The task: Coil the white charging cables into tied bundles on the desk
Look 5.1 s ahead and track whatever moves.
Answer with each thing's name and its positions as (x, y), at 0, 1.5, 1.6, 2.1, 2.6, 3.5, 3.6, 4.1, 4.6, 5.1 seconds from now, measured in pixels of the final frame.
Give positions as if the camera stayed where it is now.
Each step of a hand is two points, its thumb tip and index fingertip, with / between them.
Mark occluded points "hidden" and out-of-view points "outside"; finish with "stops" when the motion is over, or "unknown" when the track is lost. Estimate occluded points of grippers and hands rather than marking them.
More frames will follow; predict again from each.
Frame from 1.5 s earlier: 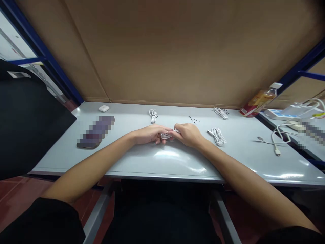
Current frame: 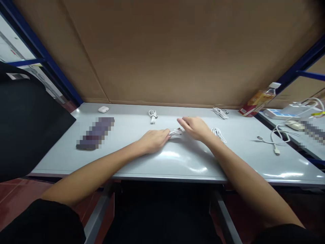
white charging cable: (173, 133) (170, 125) (171, 125) (176, 130) (172, 124) (172, 125) (172, 125) (172, 124) (171, 124) (170, 127)
black twist tie: hidden (162, 123) (162, 123) (169, 129) (168, 127) (168, 127) hidden hidden hidden (171, 128)
left hand: (170, 136)/(166, 139) (169, 123)/(164, 133) (170, 124)/(165, 134) (176, 131)/(167, 139) (171, 124)/(166, 133) (171, 123)/(167, 131) (171, 123)/(168, 133) (171, 125)/(166, 135) (172, 125)/(167, 131) (173, 127)/(168, 125)
right hand: (179, 120)/(184, 129) (167, 130)/(173, 136) (168, 132)/(175, 131) (170, 141)/(168, 126) (168, 131)/(168, 129) (170, 127)/(172, 132) (171, 127)/(175, 130) (170, 125)/(177, 133) (172, 130)/(173, 135) (173, 130)/(178, 137)

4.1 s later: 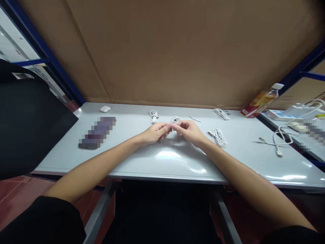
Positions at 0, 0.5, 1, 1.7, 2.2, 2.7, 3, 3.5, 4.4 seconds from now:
white charging cable: (173, 124) (172, 124) (171, 128) (168, 131) (162, 135) (171, 128) (170, 133) (171, 134) (161, 118)
black twist tie: hidden hidden (172, 128) (170, 130) (167, 135) (172, 129) hidden hidden hidden
left hand: (172, 125)/(167, 135) (173, 125)/(168, 131) (174, 127)/(169, 126) (172, 128)/(165, 134) (168, 133)/(162, 136) (174, 131)/(172, 128) (173, 134)/(168, 128) (173, 144)/(172, 140) (163, 125)/(164, 118)
right hand: (171, 125)/(178, 133) (173, 130)/(173, 135) (174, 130)/(179, 137) (174, 133)/(180, 140) (170, 136)/(174, 144) (174, 131)/(178, 135) (176, 136)/(179, 141) (178, 134)/(176, 138) (219, 127)/(216, 124)

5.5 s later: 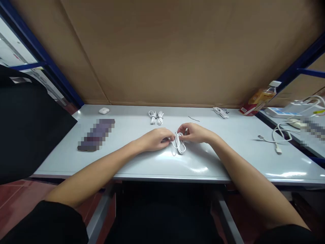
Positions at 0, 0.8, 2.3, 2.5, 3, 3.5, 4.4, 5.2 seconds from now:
white charging cable: (179, 142) (177, 144) (174, 146) (176, 143) (178, 137) (184, 131) (177, 138) (179, 144)
left hand: (169, 141)/(172, 143) (169, 141)/(172, 143) (169, 141)/(172, 143) (168, 140)/(171, 142) (164, 140)/(167, 141) (162, 139)/(164, 140) unknown
right hand: (180, 139)/(179, 135) (176, 135)/(177, 137) (177, 142)/(177, 140) (183, 136)/(185, 136) (206, 113)/(207, 106) (228, 100)/(227, 100) (185, 138)/(181, 137) (183, 139)/(183, 140)

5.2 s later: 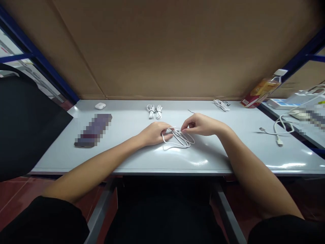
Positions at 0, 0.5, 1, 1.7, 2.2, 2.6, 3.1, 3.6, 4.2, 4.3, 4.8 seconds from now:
white charging cable: (178, 138) (177, 138) (177, 137) (170, 133) (171, 132) (175, 136) (175, 131) (174, 135) (169, 125) (169, 125) (175, 126)
left hand: (173, 137)/(173, 134) (173, 137)/(169, 133) (171, 133)/(166, 136) (170, 127)/(162, 133) (169, 131)/(166, 136) (169, 131)/(171, 131) (167, 129)/(169, 127) (167, 143)/(173, 130) (170, 128)/(165, 127) (170, 127)/(164, 127) (153, 107)/(155, 116)
right hand: (183, 133)/(183, 134) (182, 136)/(180, 137) (182, 135)/(179, 136) (179, 135)/(181, 139) (172, 134)/(176, 131) (175, 136)/(177, 129) (178, 126)/(175, 121) (186, 135)/(184, 131) (176, 133)/(178, 131) (174, 131)/(175, 129) (189, 116)/(188, 116)

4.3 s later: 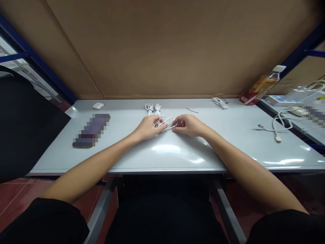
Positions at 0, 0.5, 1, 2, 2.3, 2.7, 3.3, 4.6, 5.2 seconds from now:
white charging cable: (168, 124) (173, 125) (173, 133) (159, 110) (176, 124) (174, 123) (173, 124) (171, 125) (171, 127)
left hand: (168, 126)/(163, 126) (151, 106)/(153, 115) (171, 139)/(163, 132) (132, 89)/(124, 100) (143, 105)/(138, 118) (163, 128)/(159, 132) (165, 122)/(166, 110) (168, 124)/(172, 119) (140, 99)/(140, 93)
right hand: (173, 130)/(174, 128) (187, 115)/(186, 115) (171, 124)/(175, 129) (183, 113)/(183, 118) (190, 111)/(191, 115) (190, 115)/(186, 116) (175, 119)/(174, 121) (173, 126)/(175, 125) (195, 105)/(194, 102)

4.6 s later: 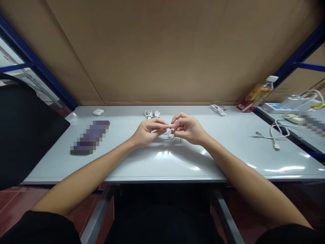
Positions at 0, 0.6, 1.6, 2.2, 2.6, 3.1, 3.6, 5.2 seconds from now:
white charging cable: (170, 132) (170, 134) (173, 133) (170, 133) (166, 129) (165, 136) (169, 136) (166, 122)
black twist tie: (190, 118) (190, 118) (190, 118) (190, 118) (190, 118) (190, 118) (190, 118) (159, 124)
left hand: (167, 131)/(171, 127) (140, 106)/(140, 101) (158, 128)/(156, 126) (167, 136)/(172, 135) (166, 130)/(168, 126) (170, 132)/(169, 132) (170, 140)/(166, 143) (163, 123)/(160, 133)
right hand: (172, 134)/(173, 133) (193, 113)/(192, 110) (191, 128)/(190, 125) (170, 133)/(180, 135) (171, 129)/(175, 125) (167, 129)/(173, 138) (167, 127)/(176, 142) (163, 127)/(165, 132)

